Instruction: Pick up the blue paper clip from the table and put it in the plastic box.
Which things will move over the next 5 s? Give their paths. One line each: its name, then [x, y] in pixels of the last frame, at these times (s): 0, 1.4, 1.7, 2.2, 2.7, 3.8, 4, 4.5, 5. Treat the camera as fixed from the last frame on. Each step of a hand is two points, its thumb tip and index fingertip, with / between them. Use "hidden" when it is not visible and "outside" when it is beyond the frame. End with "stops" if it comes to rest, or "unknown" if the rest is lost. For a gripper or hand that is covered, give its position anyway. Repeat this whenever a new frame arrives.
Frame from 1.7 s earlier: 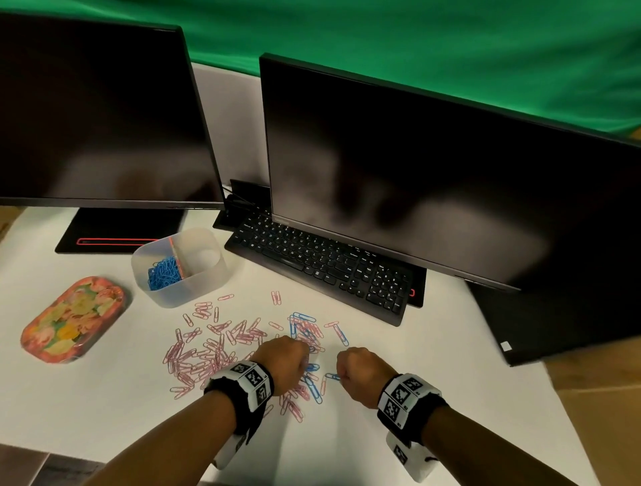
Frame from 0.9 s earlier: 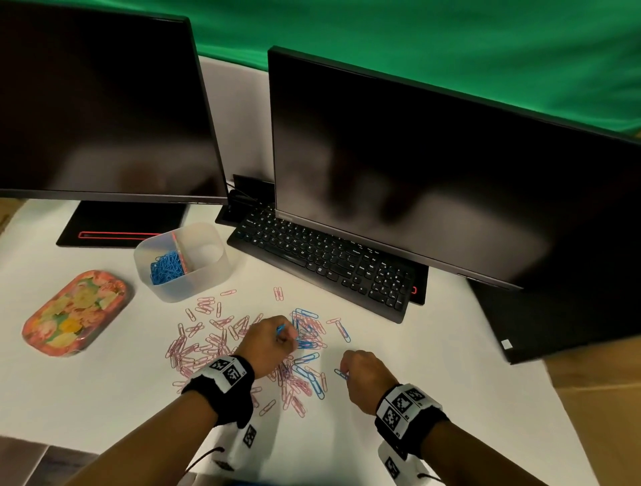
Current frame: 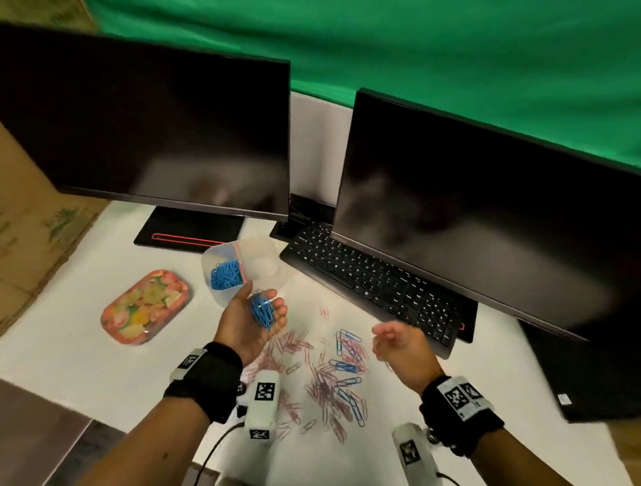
bunch of blue paper clips: hidden hidden hidden hidden hidden [385, 391] [388, 390] [396, 386] [403, 382]
left hand: [253, 283]/[275, 294] [322, 366]/[345, 354] [326, 367]/[330, 367] [317, 362]/[315, 359] [316, 347]/[318, 350] [318, 358]/[343, 345] [318, 358]/[344, 344] [325, 355]/[332, 353] [332, 343]/[330, 341]
right hand: [377, 347]/[371, 338] [364, 334]/[353, 326] [361, 335]/[355, 322] [371, 344]/[364, 341] [350, 358]/[344, 354] [379, 383]/[384, 383] [367, 383]/[370, 392] [361, 403]/[360, 397] [384, 387]/[383, 378]

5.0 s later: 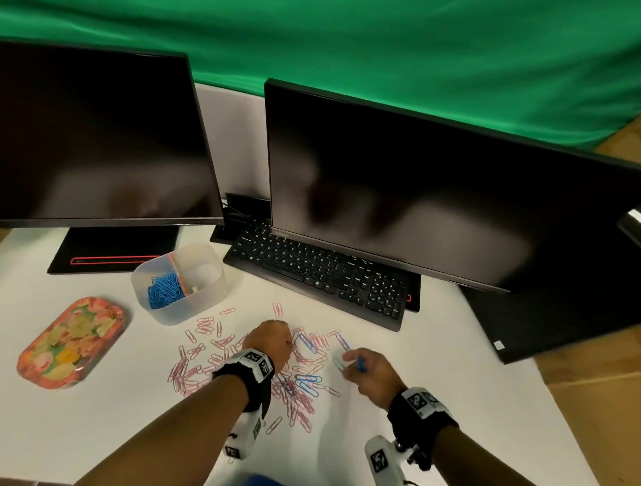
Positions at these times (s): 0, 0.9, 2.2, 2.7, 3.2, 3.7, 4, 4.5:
bunch of blue paper clips: [361, 364] hidden hidden [321, 346] [166, 276] hidden hidden hidden
left hand: [290, 340]/[288, 338] [290, 329]/[290, 330] [295, 342]/[297, 341] [263, 321]/[269, 323] [156, 286]/[159, 276] [148, 271]/[154, 268] [222, 315]/[227, 313] [282, 371]/[289, 369]
right hand: [344, 372]/[342, 364] [348, 344]/[353, 342] [342, 374]/[343, 364] [313, 349]/[304, 355] [174, 283]/[168, 283] [194, 272]/[189, 268] [293, 335]/[286, 337] [311, 378]/[312, 370]

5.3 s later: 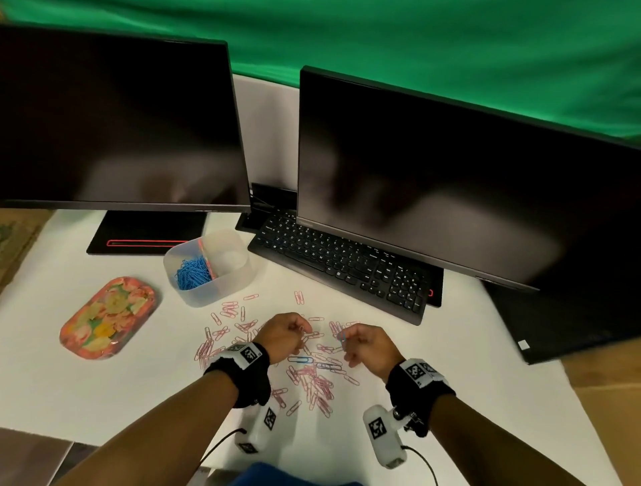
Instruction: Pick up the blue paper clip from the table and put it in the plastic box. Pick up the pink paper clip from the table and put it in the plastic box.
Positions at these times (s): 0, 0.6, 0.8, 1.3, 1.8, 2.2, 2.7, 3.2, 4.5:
bunch of blue paper clips: [301, 360] [301, 360] [306, 357] [302, 329] [260, 295] [264, 321] [267, 305] [172, 262] hidden
bunch of pink paper clips: [228, 339] [228, 339] [228, 339] [228, 339] [228, 339] [228, 339] [228, 339] [228, 339] [256, 359]
left hand: [297, 333]/[309, 334] [289, 346]/[296, 342] [300, 354]/[305, 346] [289, 333]/[296, 335] [261, 305]/[266, 299] [278, 311]/[284, 310] [267, 282]/[294, 293] [166, 237]/[191, 247] [245, 374]/[257, 327]
right hand: [347, 346]/[341, 343] [338, 362]/[335, 364] [331, 364]/[329, 357] [338, 359]/[331, 352] [335, 359]/[323, 348] [312, 335]/[317, 338] [282, 290]/[275, 294] [343, 311]/[347, 303] [272, 358]/[257, 324]

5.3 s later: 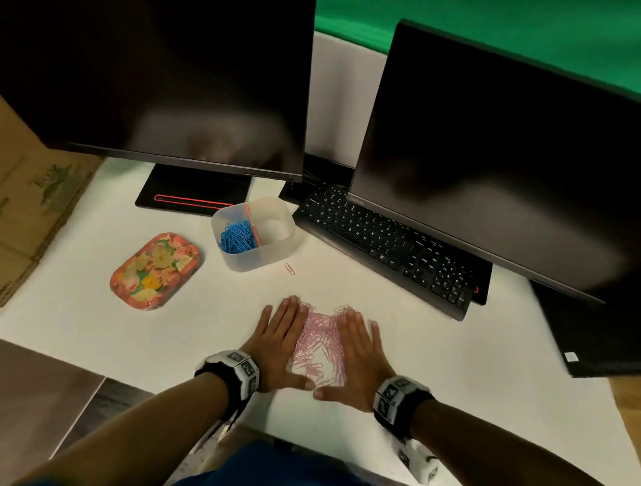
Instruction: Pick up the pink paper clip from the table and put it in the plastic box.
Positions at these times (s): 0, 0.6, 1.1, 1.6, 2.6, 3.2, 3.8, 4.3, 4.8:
bunch of pink paper clips: [319, 346] [307, 342] [312, 342] [313, 343] [344, 312] [323, 265] [272, 209] [271, 231] [271, 231]
bunch of pink paper clips: hidden hidden hidden hidden [322, 343] [322, 343] [322, 343] [322, 343] [311, 358]
left hand: [315, 387]/[299, 317] [275, 318]/[270, 270] [279, 353]/[302, 301] [307, 375]/[309, 310] [313, 295]/[310, 288] [284, 222]/[280, 208] [262, 249]/[275, 236] [274, 292]/[272, 277] [297, 377]/[298, 339]
right hand: [313, 394]/[342, 318] [287, 297]/[299, 261] [318, 326]/[313, 290] [318, 368]/[318, 309] [335, 324]/[334, 317] [315, 273]/[314, 267] [271, 219]/[266, 215] [318, 293]/[302, 274] [326, 366]/[308, 334]

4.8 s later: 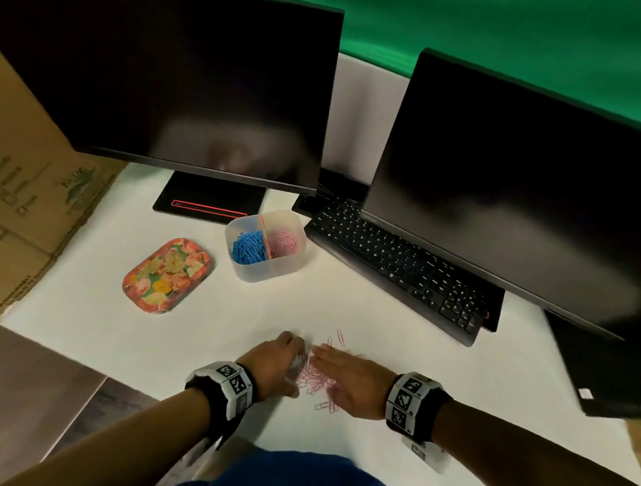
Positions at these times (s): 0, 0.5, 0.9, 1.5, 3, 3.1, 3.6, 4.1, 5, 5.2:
bunch of pink paper clips: [314, 375] [332, 374] [337, 365] [326, 353] [286, 244] stops
bunch of pink paper clips: hidden hidden hidden hidden [325, 355] [325, 355] [315, 366] [329, 378] [328, 369] [330, 354]
left hand: [299, 393]/[303, 355] [301, 397]/[306, 344] [332, 411]/[327, 359] [315, 360]/[325, 357] [280, 230]/[281, 225] [280, 229]/[283, 224] [291, 297]/[291, 297] [307, 389]/[308, 351] [316, 367]/[324, 371] [317, 357]/[331, 357]
right hand: [329, 385]/[313, 350] [343, 404]/[364, 351] [324, 390]/[333, 343] [324, 360]/[318, 349] [291, 229]/[284, 221] [291, 228]/[286, 216] [315, 345]/[298, 312] [349, 353]/[344, 314] [326, 376]/[321, 361] [328, 357]/[327, 362]

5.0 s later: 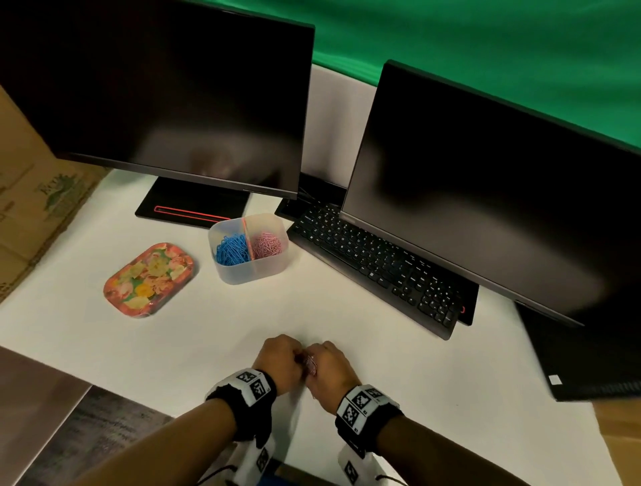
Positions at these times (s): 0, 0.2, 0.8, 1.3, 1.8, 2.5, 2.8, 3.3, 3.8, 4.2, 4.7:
bunch of pink paper clips: [311, 365] [313, 350] [282, 318] [252, 326] [258, 326] [279, 326] [284, 306] [248, 308] [240, 315] [261, 313] [262, 237]
left hand: [299, 363]/[307, 367] [300, 354]/[313, 353] [277, 299]/[293, 305] [253, 308]/[262, 316] [260, 306]/[270, 317] [279, 304]/[293, 313] [284, 296]/[298, 294] [251, 290]/[256, 297] [244, 295]/[253, 300] [260, 294]/[279, 296] [251, 213]/[263, 223]
right hand: [309, 372]/[304, 359] [311, 354]/[310, 359] [311, 303]/[303, 290] [334, 386]/[311, 372] [300, 395]/[307, 362] [308, 317]/[303, 317] [291, 307]/[276, 299] [314, 369]/[308, 355] [291, 384]/[282, 385] [284, 306]/[273, 302] [333, 277]/[326, 277]

